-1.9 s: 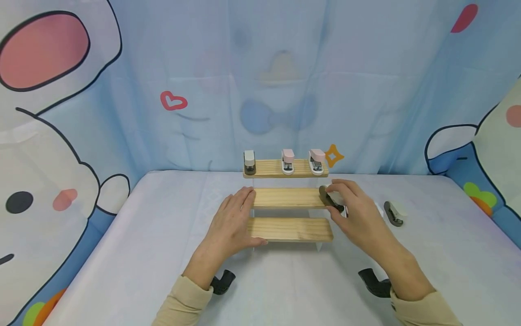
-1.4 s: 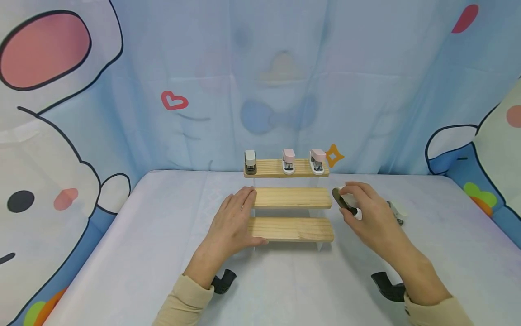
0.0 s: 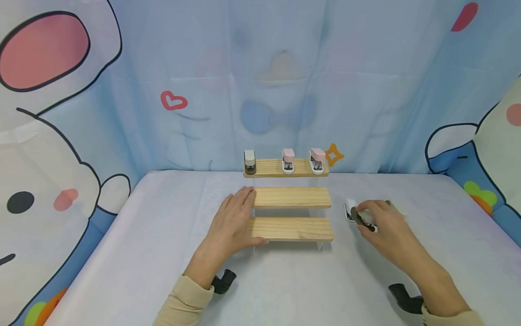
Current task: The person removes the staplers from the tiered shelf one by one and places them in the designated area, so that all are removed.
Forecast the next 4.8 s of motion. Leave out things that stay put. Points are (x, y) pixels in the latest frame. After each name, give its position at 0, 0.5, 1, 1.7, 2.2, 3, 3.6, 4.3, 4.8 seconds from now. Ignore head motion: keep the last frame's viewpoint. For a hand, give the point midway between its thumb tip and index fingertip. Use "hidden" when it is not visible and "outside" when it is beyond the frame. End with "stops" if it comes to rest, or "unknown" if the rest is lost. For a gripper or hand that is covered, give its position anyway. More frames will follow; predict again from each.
cream and olive stapler: (364, 218) (362, 226) (357, 231) stops
right hand: (368, 218) (365, 228) (363, 234) (362, 228) (363, 210) (350, 183) (338, 166) (323, 161) (323, 161)

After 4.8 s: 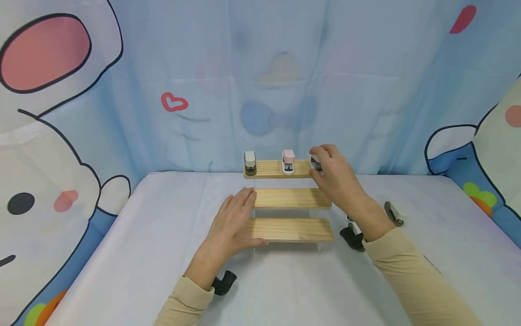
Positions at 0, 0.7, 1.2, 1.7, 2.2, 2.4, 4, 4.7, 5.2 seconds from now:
pink and white stapler: (315, 163) (316, 163) (323, 162) (337, 167) (350, 175) (355, 181) (389, 210) (389, 221) (386, 229)
right hand: (323, 162) (324, 163) (331, 162) (345, 169) (358, 177) (361, 181) (393, 208) (391, 221) (389, 230)

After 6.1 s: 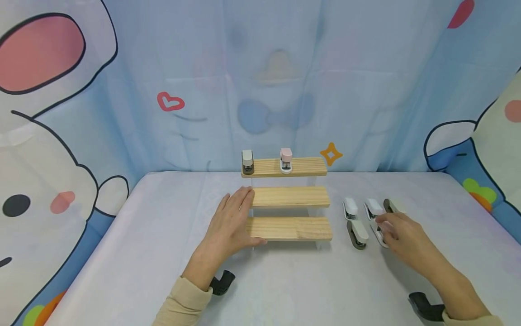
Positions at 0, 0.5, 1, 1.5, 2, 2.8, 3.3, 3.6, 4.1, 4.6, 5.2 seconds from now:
right hand: (389, 226) (387, 226) (385, 215) (380, 201) (367, 189) (346, 177) (333, 173) (327, 171) (318, 165) (306, 161) (293, 159)

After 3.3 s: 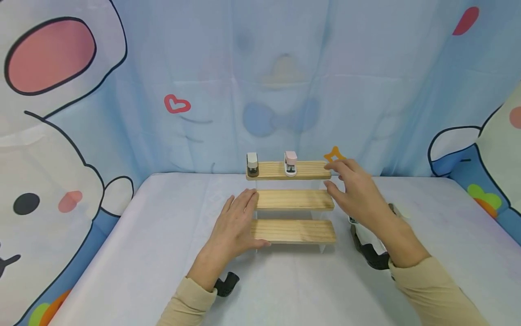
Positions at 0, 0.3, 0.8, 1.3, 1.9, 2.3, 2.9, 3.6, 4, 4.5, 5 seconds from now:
pink and white stapler: (291, 163) (291, 163) (291, 163) (291, 163) (290, 163) (290, 164) (293, 164) (303, 164) (312, 166) (323, 169) (336, 174)
right hand: (338, 176) (331, 174) (323, 168) (311, 164) (297, 162) (298, 162) (300, 162) (311, 163) (318, 166) (329, 168) (342, 171)

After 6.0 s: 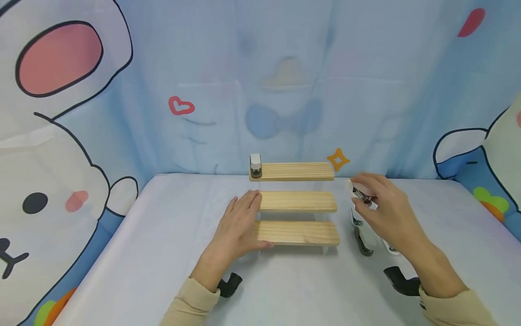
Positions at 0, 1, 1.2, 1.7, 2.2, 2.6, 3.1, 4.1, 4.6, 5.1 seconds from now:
pink and white stapler: (362, 193) (391, 203) (394, 206) (407, 212) (417, 219) (427, 225) (425, 231) (419, 243) stops
right hand: (364, 191) (391, 200) (395, 202) (406, 209) (417, 216) (425, 222) (423, 229) (418, 239) (422, 233) (424, 232)

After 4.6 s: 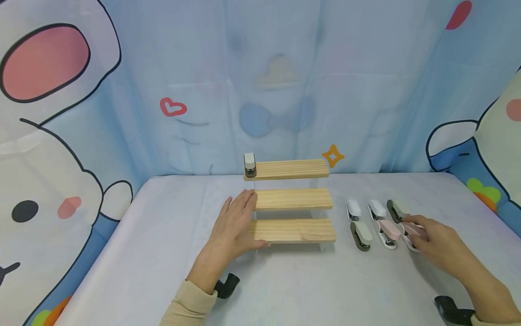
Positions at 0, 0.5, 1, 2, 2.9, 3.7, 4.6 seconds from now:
right hand: (417, 226) (419, 226) (414, 211) (365, 184) (323, 174) (293, 167) (261, 167)

